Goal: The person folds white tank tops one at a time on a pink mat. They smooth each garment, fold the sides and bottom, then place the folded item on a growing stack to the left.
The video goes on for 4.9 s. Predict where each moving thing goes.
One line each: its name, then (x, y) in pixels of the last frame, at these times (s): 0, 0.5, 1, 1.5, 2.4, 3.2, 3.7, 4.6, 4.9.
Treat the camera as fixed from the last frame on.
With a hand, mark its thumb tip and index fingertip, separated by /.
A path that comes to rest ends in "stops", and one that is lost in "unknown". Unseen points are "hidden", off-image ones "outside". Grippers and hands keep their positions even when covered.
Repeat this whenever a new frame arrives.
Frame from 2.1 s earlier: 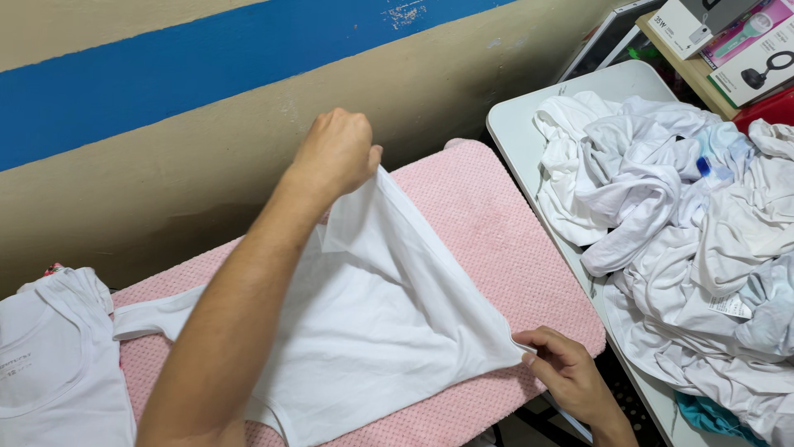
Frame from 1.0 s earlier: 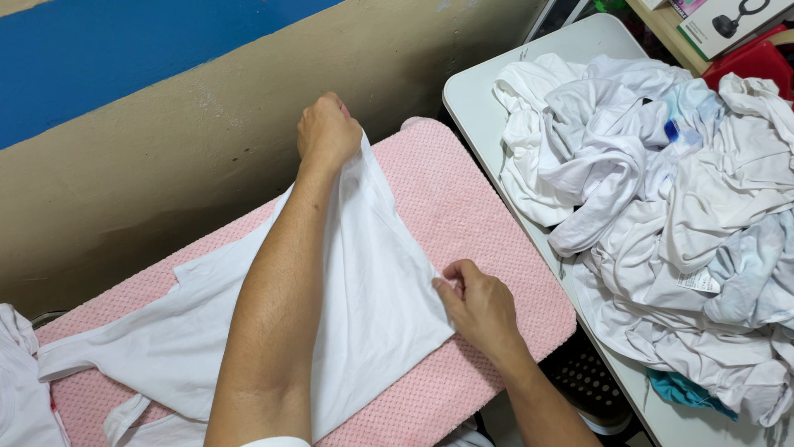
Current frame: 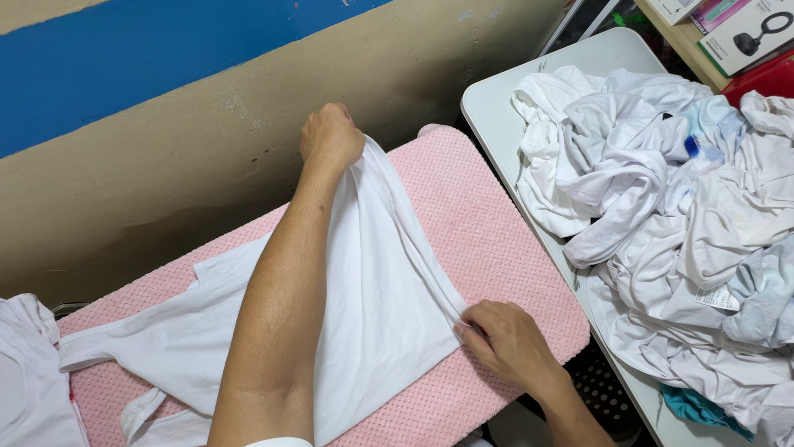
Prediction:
white tank top: (316, 317) (352, 301) (351, 294) (347, 310) (347, 309) (346, 305) (340, 308) (324, 303) (321, 301)
left hand: (347, 138)/(352, 132) (383, 106)/(383, 105) (414, 157)/(411, 135) (243, 251)/(234, 261) (225, 223)/(208, 208) (237, 231)/(240, 229) (204, 235)/(182, 229) (302, 430)/(298, 417) (293, 415)/(278, 398)
right hand: (459, 328)/(466, 327) (523, 360)/(523, 369) (522, 326)/(541, 336) (427, 153)/(443, 149) (425, 135)/(438, 146) (436, 128)/(440, 139) (427, 144)/(437, 132) (508, 320)/(526, 316) (506, 316)/(522, 306)

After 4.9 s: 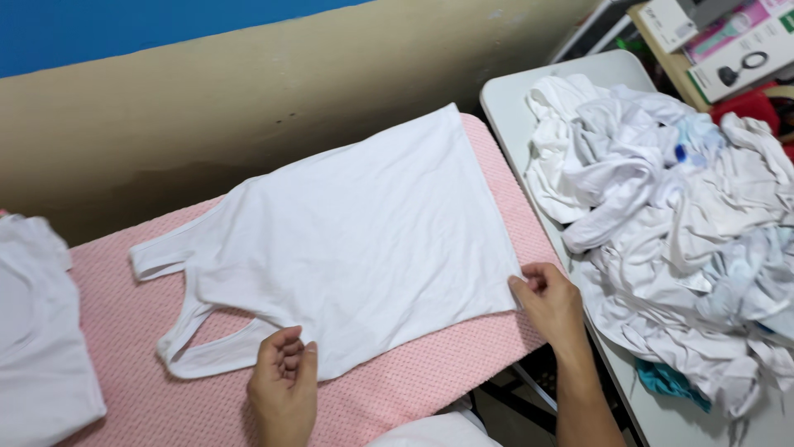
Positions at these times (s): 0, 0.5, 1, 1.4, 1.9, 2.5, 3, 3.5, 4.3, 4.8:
white tank top: (347, 248) (350, 246) (360, 238) (369, 203) (366, 254) (373, 272) (373, 267) (363, 264) (383, 267) (387, 252)
left hand: (313, 346)/(300, 331) (307, 347)/(296, 332) (285, 338)/(274, 320) (201, 310)/(194, 290) (328, 395)/(328, 377) (321, 381)/(315, 360) (260, 200)/(256, 188) (244, 199)/(242, 196) (378, 150)/(379, 138) (449, 118)/(451, 116)
right hand: (513, 281)/(526, 275) (511, 274)/(520, 275) (529, 243)/(529, 228) (600, 189)/(600, 179) (535, 294)/(537, 286) (551, 327)/(554, 320) (504, 184)/(502, 185) (471, 121)/(471, 127) (545, 277)/(549, 274) (548, 304)/(547, 317)

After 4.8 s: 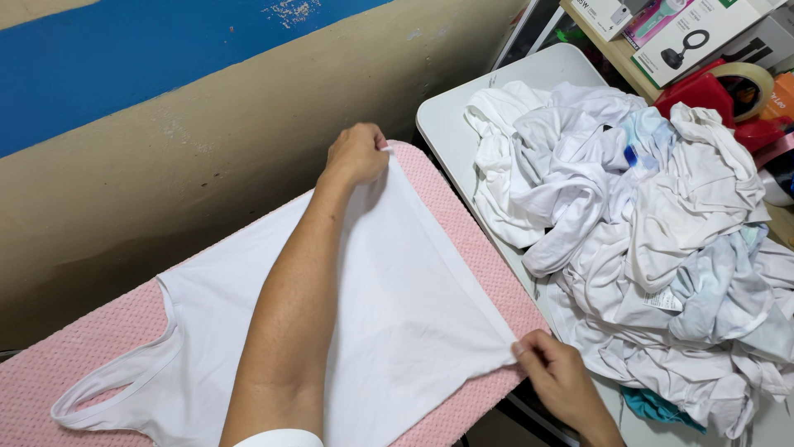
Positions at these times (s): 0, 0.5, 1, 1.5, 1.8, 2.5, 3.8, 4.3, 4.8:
white tank top: (329, 320) (341, 329) (327, 339) (325, 337) (331, 339) (308, 336) (303, 378) stops
left hand: (380, 154)/(382, 151) (380, 162)/(373, 140) (204, 278)/(187, 288) (202, 273)/(194, 278) (180, 274)/(178, 273) (255, 377)/(237, 331) outside outside outside
right hand: (516, 347)/(518, 358) (530, 325)/(546, 326) (392, 163)/(409, 149) (389, 164)/(393, 156) (396, 156)/(406, 155) (353, 279)/(363, 225) outside outside outside

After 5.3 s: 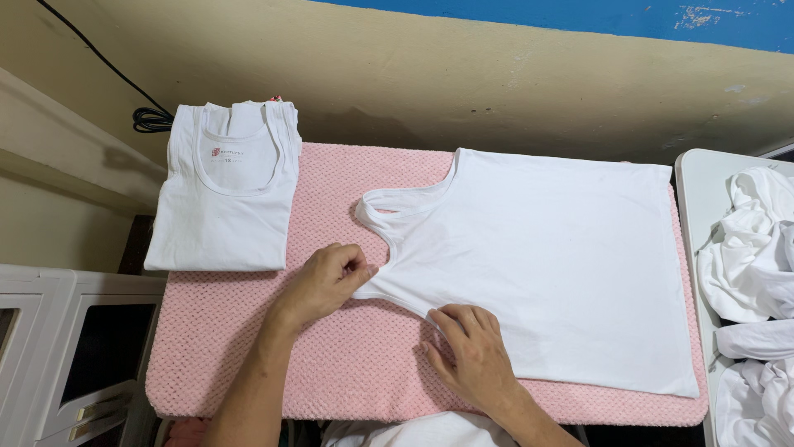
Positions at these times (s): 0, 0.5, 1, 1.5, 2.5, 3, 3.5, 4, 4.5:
white tank top: (531, 268) (530, 267) (528, 267) (522, 269) (512, 269) (514, 264) (515, 264) (515, 268) (513, 272)
left hand: (376, 270)/(358, 284) (367, 283)/(343, 290) (359, 281)/(351, 293) (365, 296)/(355, 278) (358, 229)/(358, 207) (353, 202)/(350, 196) (347, 200)/(345, 194) (363, 193)/(360, 187) (463, 160)/(450, 161)
right hand: (427, 347)/(434, 314) (433, 357)/(443, 322) (438, 357)/(444, 324) (398, 308)/(396, 291) (434, 244)/(431, 236) (462, 191)/(459, 185) (463, 177)/(462, 169) (468, 155)/(462, 144) (655, 178)/(665, 182)

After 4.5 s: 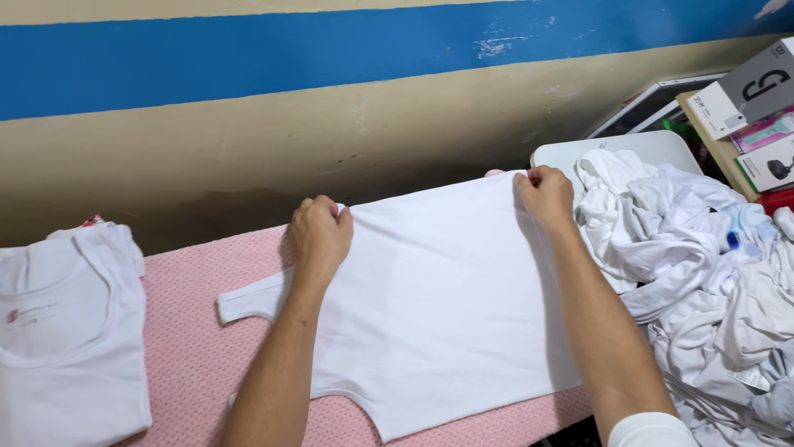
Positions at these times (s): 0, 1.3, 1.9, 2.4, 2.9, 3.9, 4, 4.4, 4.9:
left hand: (346, 210)/(334, 214) (255, 410)/(238, 392) (243, 399)/(233, 390) (238, 402)/(234, 388) (230, 402)/(230, 396) (412, 427)/(401, 411) (411, 423)/(398, 408) (408, 420)/(402, 402) outside/(390, 431)
right hand: (523, 174)/(532, 175) (505, 362)/(515, 343) (384, 432)/(391, 408) (412, 412)/(406, 400) (418, 398)/(412, 392) (593, 357)/(603, 360) (589, 360)/(600, 362) (592, 361)/(595, 362) (603, 351)/(611, 362)

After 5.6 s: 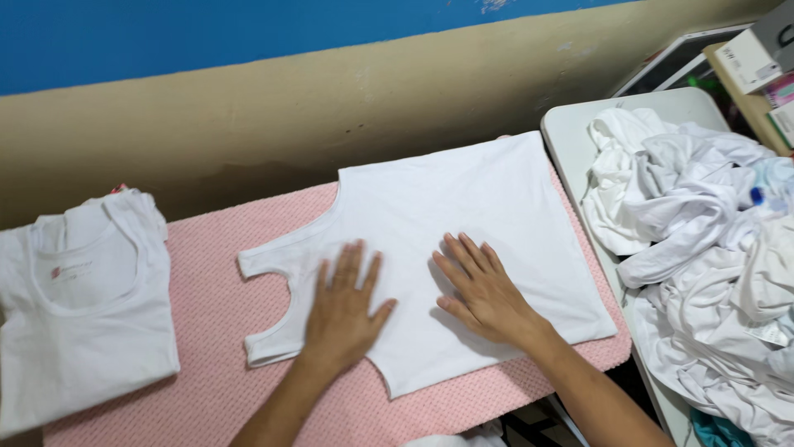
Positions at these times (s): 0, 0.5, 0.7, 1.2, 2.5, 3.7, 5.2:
white tank top: (434, 264) (434, 264) (434, 264) (434, 264) (414, 243) (419, 242) (416, 261)
left hand: (394, 301)/(375, 255) (385, 253)/(367, 215) (404, 224)/(387, 186) (410, 332)/(404, 281) (375, 295)/(362, 297) (453, 303)/(448, 271) (360, 254)/(366, 243)
right hand: (438, 299)/(437, 253) (440, 201)/(450, 165) (478, 177)/(493, 143) (539, 282)/(556, 241) (572, 234)/(576, 247) (473, 309)/(470, 269) (563, 208)/(563, 199)

